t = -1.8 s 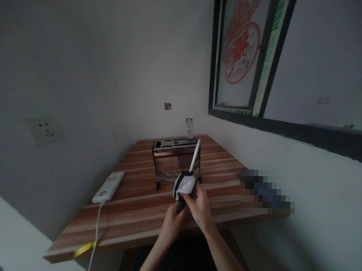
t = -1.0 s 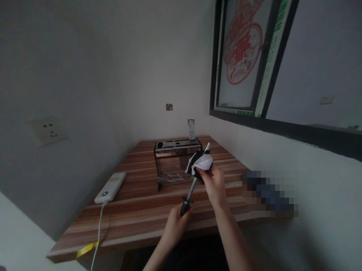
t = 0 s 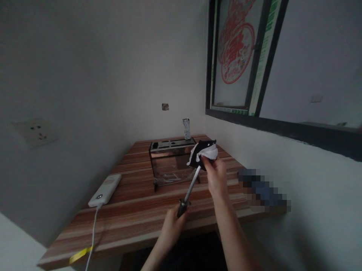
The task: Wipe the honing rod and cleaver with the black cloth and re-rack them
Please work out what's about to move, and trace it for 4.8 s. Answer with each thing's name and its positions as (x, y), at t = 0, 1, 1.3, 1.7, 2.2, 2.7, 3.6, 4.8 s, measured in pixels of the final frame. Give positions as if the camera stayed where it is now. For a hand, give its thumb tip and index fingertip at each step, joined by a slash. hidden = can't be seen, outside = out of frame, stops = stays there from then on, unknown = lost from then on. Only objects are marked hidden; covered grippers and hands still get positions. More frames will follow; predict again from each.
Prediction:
steel honing rod with black handle: (194, 180) (187, 179) (188, 179) (190, 180) (192, 177) (190, 178) (187, 179) (195, 181)
black and white cloth: (203, 153) (183, 186) (184, 183) (192, 164) (201, 144) (196, 152) (182, 187) (207, 147)
right hand: (201, 156)/(199, 154) (179, 194)/(181, 188) (181, 187)/(181, 184) (190, 167)/(189, 166) (198, 146)/(197, 144) (194, 154)/(192, 154) (177, 197)/(180, 188) (203, 152)/(204, 148)

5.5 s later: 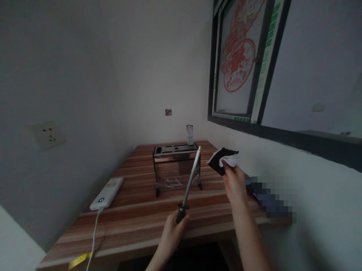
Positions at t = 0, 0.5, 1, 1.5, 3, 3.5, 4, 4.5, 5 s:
black and white cloth: (223, 160) (196, 188) (190, 192) (190, 193) (191, 181) (204, 155) (205, 150) (189, 179) (187, 191)
left hand: (189, 214)/(189, 214) (185, 212)/(184, 206) (188, 216)/(187, 205) (189, 217)/(189, 222) (189, 214)/(186, 222) (190, 215)/(187, 223) (190, 215)/(187, 223) (189, 214)/(186, 221) (188, 214)/(189, 218)
right hand: (222, 161)/(222, 157) (195, 192)/(195, 187) (186, 200)/(187, 192) (184, 201)/(187, 193) (185, 186)/(187, 180) (200, 158)/(200, 155) (202, 151)/(199, 152) (186, 183)/(185, 180) (183, 198)/(185, 189)

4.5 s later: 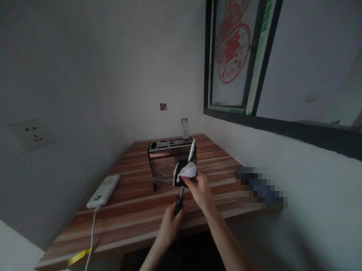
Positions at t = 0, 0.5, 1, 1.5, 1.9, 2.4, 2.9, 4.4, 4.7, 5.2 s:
steel honing rod with black handle: (185, 178) (187, 179) (193, 182) (193, 182) (196, 180) (194, 179) (178, 176) (188, 179) stops
black and white cloth: (185, 172) (183, 184) (188, 185) (197, 168) (208, 149) (209, 143) (177, 176) (191, 164) (197, 152) (198, 146)
right hand: (181, 176)/(181, 174) (179, 192)/(181, 183) (184, 191)/(186, 185) (193, 172)/(193, 169) (204, 153)/(204, 150) (205, 145)/(205, 143) (173, 182)/(174, 177) (187, 169)/(187, 166) (193, 155)/(194, 152) (195, 150)/(193, 152)

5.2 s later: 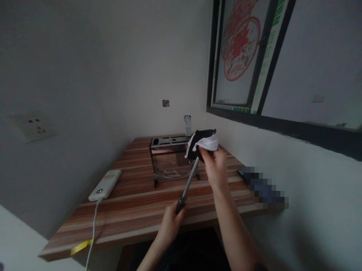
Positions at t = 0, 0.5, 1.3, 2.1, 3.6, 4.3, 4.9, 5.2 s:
steel honing rod with black handle: (191, 175) (183, 174) (188, 176) (192, 177) (186, 175) (190, 177) (195, 179) (197, 176)
black and white cloth: (202, 143) (182, 175) (185, 181) (199, 153) (182, 181) (187, 182) (201, 162) (211, 147)
right hand: (198, 147)/(197, 149) (177, 181)/(178, 174) (180, 189)/(182, 181) (196, 157)/(195, 154) (180, 186)/(181, 180) (182, 188)/(183, 183) (198, 165)/(197, 162) (208, 150)/(206, 149)

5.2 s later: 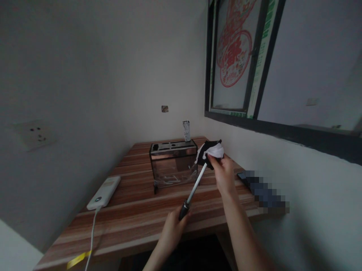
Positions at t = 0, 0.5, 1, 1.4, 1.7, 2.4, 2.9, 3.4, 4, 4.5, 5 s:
steel honing rod with black handle: (197, 181) (199, 183) (191, 183) (188, 182) (190, 183) (194, 183) (199, 183) (199, 183) (187, 180) (188, 182) (191, 182)
black and white cloth: (210, 152) (214, 150) (193, 174) (184, 186) (186, 187) (197, 174) (212, 156) (216, 149) (183, 186) (184, 187) (189, 182)
right hand: (207, 155)/(205, 154) (214, 152)/(209, 153) (190, 178)/(188, 177) (180, 195)/(182, 187) (181, 194)/(183, 188) (193, 178)/(194, 174) (208, 159)/(207, 156) (214, 152)/(210, 152) (180, 192)/(181, 186) (179, 195)/(181, 187) (185, 187)/(187, 183)

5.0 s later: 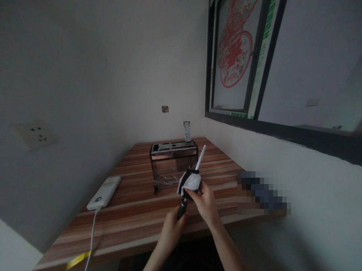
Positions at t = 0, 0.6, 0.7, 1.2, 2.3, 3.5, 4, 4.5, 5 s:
steel honing rod with black handle: (191, 183) (199, 186) (201, 185) (201, 184) (192, 183) (204, 184) (202, 185) (191, 183) (191, 183)
black and white cloth: (189, 182) (209, 163) (213, 159) (218, 152) (188, 189) (222, 152) (218, 156) (189, 184) (188, 188)
right hand: (186, 188)/(187, 183) (206, 166)/(205, 164) (209, 162)/(208, 159) (217, 153)/(214, 152) (182, 196)/(185, 190) (219, 155)/(219, 151) (215, 158)/(212, 157) (184, 192)/(186, 184) (183, 196)/(185, 188)

